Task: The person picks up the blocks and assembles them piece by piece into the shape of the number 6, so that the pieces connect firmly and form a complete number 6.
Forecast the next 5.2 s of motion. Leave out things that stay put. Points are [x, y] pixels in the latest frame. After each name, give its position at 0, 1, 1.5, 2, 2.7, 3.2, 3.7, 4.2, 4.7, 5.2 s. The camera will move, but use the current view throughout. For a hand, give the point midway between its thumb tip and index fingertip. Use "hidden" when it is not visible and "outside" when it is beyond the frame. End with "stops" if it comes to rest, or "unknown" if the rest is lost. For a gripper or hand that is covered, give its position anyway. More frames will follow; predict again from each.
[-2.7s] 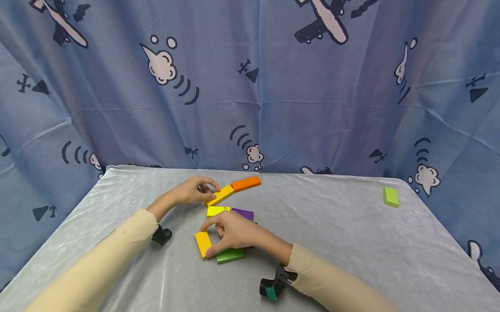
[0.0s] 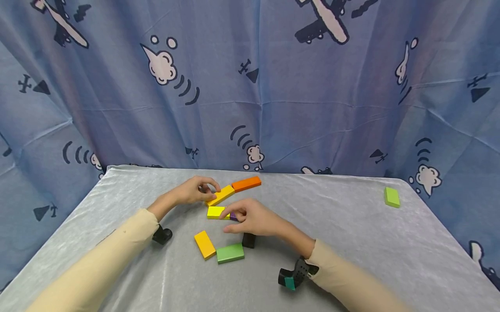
lime green block: [392, 197] [392, 197] [392, 197] [392, 197] [392, 197] [393, 196] [393, 197] [393, 197] [386, 195] [370, 192]
right hand: [230, 225] [337, 204] [372, 202] [391, 199] [403, 196] [401, 194] [400, 196] [401, 196] [395, 194] [377, 192]

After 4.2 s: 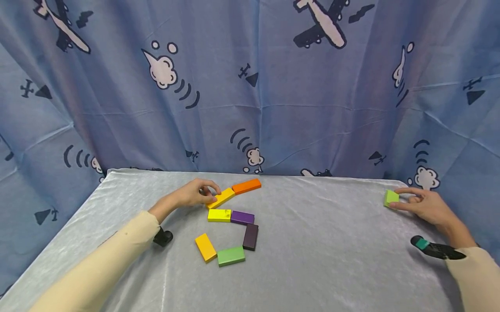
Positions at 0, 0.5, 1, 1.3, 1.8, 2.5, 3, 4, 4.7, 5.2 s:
lime green block: [391, 198] [385, 196] [368, 193] [356, 194] [333, 195] [301, 200] [279, 202] [218, 216] [202, 219] [199, 220]
right hand: [400, 198] [394, 196] [376, 193] [363, 194] [341, 195] [310, 200] [287, 203] [226, 216] [208, 219] [207, 219]

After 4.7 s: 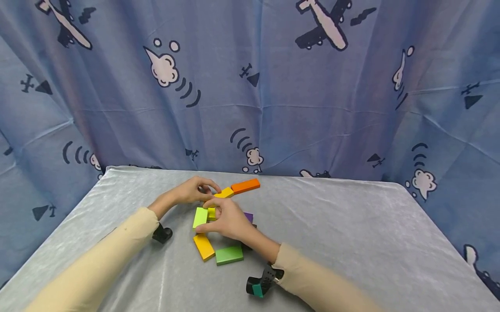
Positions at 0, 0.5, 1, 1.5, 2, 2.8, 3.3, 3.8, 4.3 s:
right hand: [207, 218] [205, 218] [206, 219] [206, 219] [207, 219] [207, 217] [208, 216] [206, 218] [208, 246]

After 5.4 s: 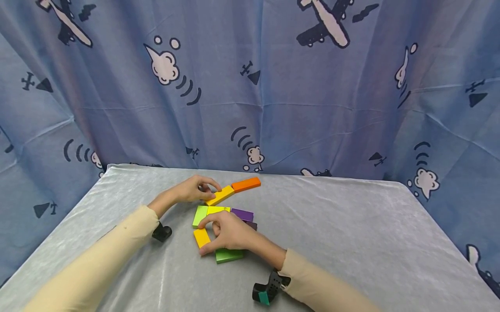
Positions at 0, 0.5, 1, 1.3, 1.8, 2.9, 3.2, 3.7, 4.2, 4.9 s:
dark brown block: [253, 226] hidden hidden hidden hidden [247, 235] stops
right hand: [207, 241] [224, 245] [232, 256] [231, 255] [233, 253] [255, 239] [259, 238] [258, 236] [260, 233] [260, 231]

